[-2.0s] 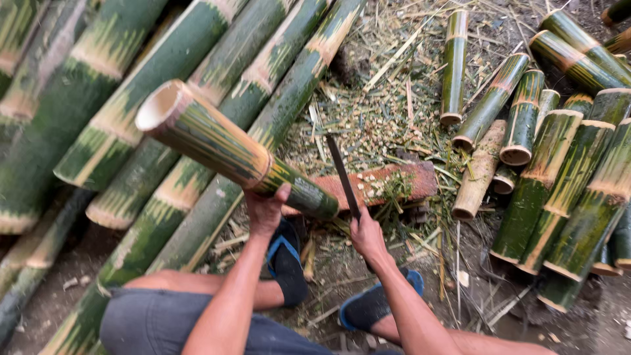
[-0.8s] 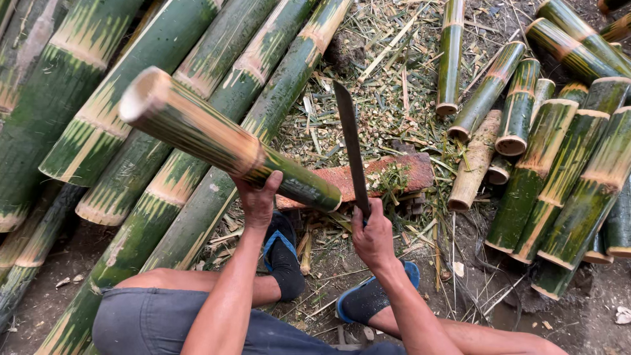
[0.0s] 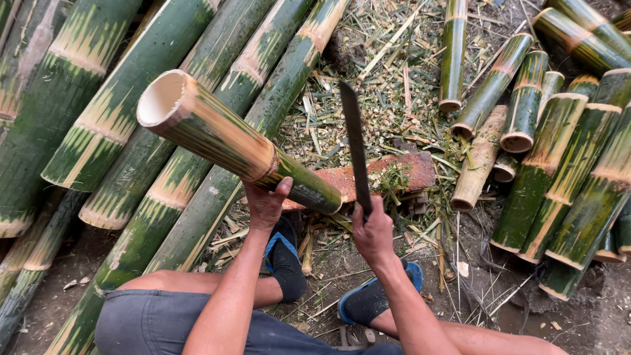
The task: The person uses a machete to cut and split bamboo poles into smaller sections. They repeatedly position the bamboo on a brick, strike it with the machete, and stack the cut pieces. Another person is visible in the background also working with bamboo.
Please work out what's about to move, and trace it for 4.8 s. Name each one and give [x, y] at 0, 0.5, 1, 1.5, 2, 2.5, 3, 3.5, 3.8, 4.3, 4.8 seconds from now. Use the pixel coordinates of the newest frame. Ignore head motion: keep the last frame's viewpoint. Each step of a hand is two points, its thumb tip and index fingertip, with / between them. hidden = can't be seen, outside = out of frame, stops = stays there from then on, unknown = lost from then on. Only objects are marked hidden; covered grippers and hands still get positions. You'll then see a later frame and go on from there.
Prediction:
short green bamboo tube: [243, 150] [243, 153] [234, 151] [226, 152] [226, 155] [223, 156] [220, 156] [220, 164] [222, 160] [220, 159] [215, 154]
machete with blue handle: [357, 156] [353, 158] [346, 199] [362, 150] [351, 148] [348, 146] [339, 196] [334, 187] [345, 153] [341, 160] [337, 200]
left hand: [290, 182]/[262, 158] [286, 185]/[267, 158] [274, 177]/[240, 155] [281, 172]/[232, 156] [279, 177]/[254, 158] [274, 181]/[258, 161] [266, 176]/[227, 154] [268, 179]/[228, 162] [270, 182]/[241, 161] [268, 178]/[241, 158] [250, 180]/[213, 154]
right hand: [358, 208]/[363, 208] [358, 208]/[365, 207] [350, 225]/[356, 222] [353, 201]/[360, 199] [350, 200]/[358, 200] [350, 199]/[356, 197] [345, 225]/[351, 222] [342, 212]/[348, 208] [349, 206]/[355, 204] [346, 213]/[353, 210] [340, 226]/[347, 224]

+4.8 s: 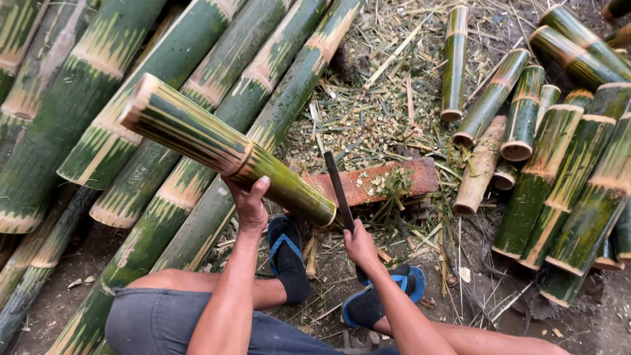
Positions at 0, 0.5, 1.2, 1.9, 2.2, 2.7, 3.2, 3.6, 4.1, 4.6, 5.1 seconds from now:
short green bamboo tube: [231, 154] [231, 157] [235, 156] [231, 152] [232, 150] [228, 156] [231, 157] [242, 149] [229, 156] [229, 160] [237, 157]
machete with blue handle: [342, 203] [343, 174] [333, 186] [340, 206] [355, 161] [336, 173] [338, 176] [332, 188] [365, 151] [345, 161] [334, 159]
left hand: [264, 179]/[227, 154] [278, 177]/[232, 160] [277, 180]/[250, 157] [265, 175]/[233, 152] [281, 172]/[233, 153] [278, 179]/[252, 158] [275, 184]/[260, 160] [280, 189]/[249, 154] [279, 175]/[231, 159] [276, 182]/[250, 161] [283, 185]/[256, 160]
right hand: [346, 229]/[352, 227] [346, 214]/[352, 213] [343, 216]/[349, 213] [346, 234]/[353, 229] [356, 212]/[364, 211] [349, 218]/[354, 216] [350, 217]/[356, 215] [342, 222]/[347, 218] [359, 209]/[367, 206] [355, 210]/[360, 207] [342, 210]/[348, 208]

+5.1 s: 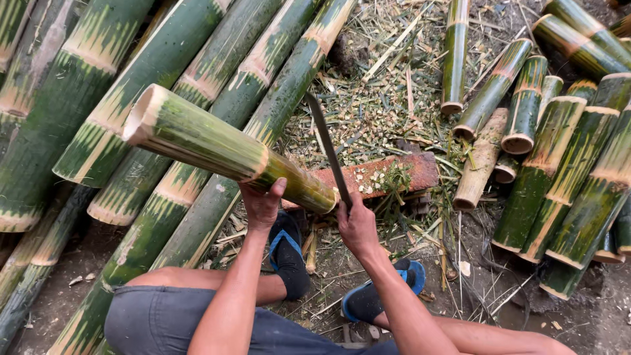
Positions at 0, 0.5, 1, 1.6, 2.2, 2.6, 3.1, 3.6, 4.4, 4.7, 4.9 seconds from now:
short green bamboo tube: [235, 156] [226, 159] [227, 161] [403, 159] [518, 175] [505, 179] [505, 179] [505, 179] hidden hidden hidden
machete with blue handle: [331, 160] [348, 184] [339, 187] [451, 302] [451, 302] [379, 244] [389, 230] [345, 233] [354, 219] stops
left hand: [282, 184]/[254, 159] [268, 180]/[227, 159] [276, 180]/[227, 162] [408, 191]/[384, 150] [371, 213]/[362, 196] [343, 212]/[333, 200] [343, 212]/[332, 198] [310, 172]/[308, 148] [193, 262]/[170, 237] [191, 280]/[161, 249] [191, 291]/[163, 255]
right hand: [342, 208]/[348, 206] [353, 215]/[360, 212] [345, 210]/[350, 208] [365, 262]/[388, 233] [470, 235]/[520, 239] [342, 252]/[353, 242] [356, 217]/[366, 217] [329, 235]/[357, 226] [216, 233]/[230, 233] [202, 224]/[225, 221] [202, 221]/[221, 217]

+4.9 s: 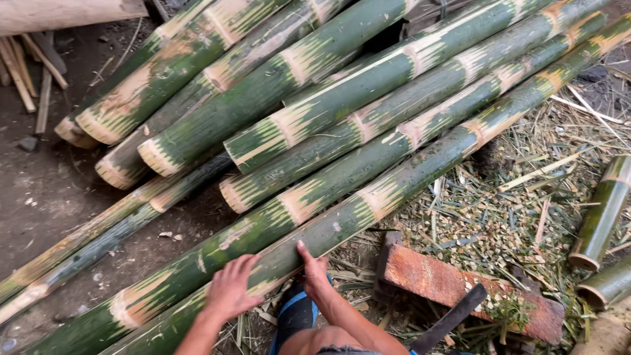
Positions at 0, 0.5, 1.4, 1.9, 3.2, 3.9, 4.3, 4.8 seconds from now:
long green bamboo pole: [355, 213] [337, 224] [275, 265] [283, 256] [494, 155] stops
long green bamboo pole: [306, 199] [306, 199] [306, 199] [306, 199] [306, 199] [236, 232] [275, 205] [457, 113]
left hand: [262, 306]/[253, 256] [254, 306]/[242, 262] outside outside [281, 226]/[279, 211] [49, 347]/outside [194, 297]/[190, 301] [394, 179]/[384, 178]
right hand: [299, 243]/[309, 244] [307, 244]/[313, 248] outside/[133, 341] outside [281, 253]/[286, 245] [137, 346]/[115, 319] [132, 304]/[123, 283] [405, 182]/[406, 182]

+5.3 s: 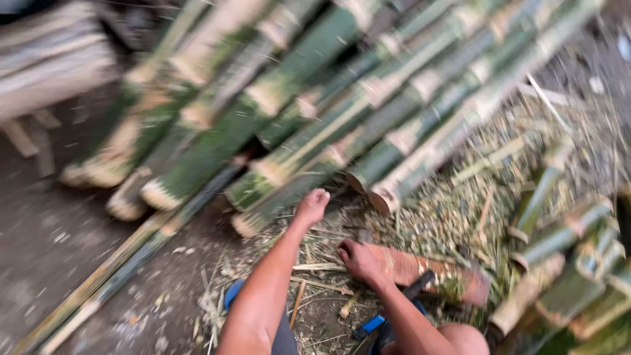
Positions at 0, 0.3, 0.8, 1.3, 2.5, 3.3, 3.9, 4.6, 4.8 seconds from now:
left hand: [331, 191]/[328, 190] [225, 247]/[228, 245] outside outside outside outside outside outside outside
right hand: [339, 249]/[341, 248] [249, 277]/[254, 269] outside outside outside outside outside outside outside

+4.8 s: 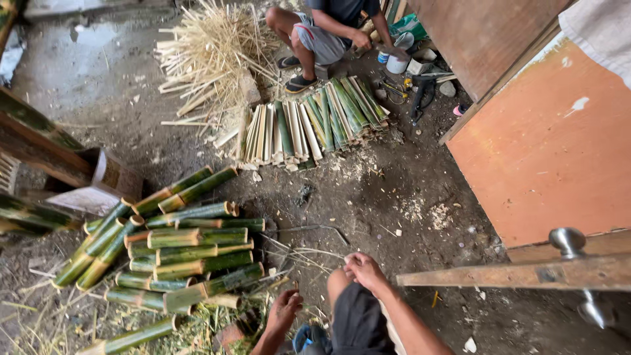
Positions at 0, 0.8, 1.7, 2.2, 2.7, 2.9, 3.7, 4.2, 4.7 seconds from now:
small dark-handled knife in a wooden sheath: hidden hidden [364, 111] [364, 111] [364, 111] [364, 111] [364, 111] [362, 112] [393, 83]
left hand: [299, 291]/[301, 287] [370, 182]/[368, 182] [348, 153]/[346, 157] [386, 145]/[380, 149] [379, 137]/[378, 145] [380, 127]/[379, 133] [381, 89]/[379, 92] [373, 126]/[379, 123] [401, 78]/[393, 68]
right hand: [347, 258]/[345, 260] [384, 187]/[385, 193] [375, 159]/[374, 164] [407, 148]/[407, 155] [414, 141]/[416, 149] [410, 135]/[413, 142] [391, 81]/[393, 86] [396, 81]/[396, 84] [393, 94]/[392, 95]

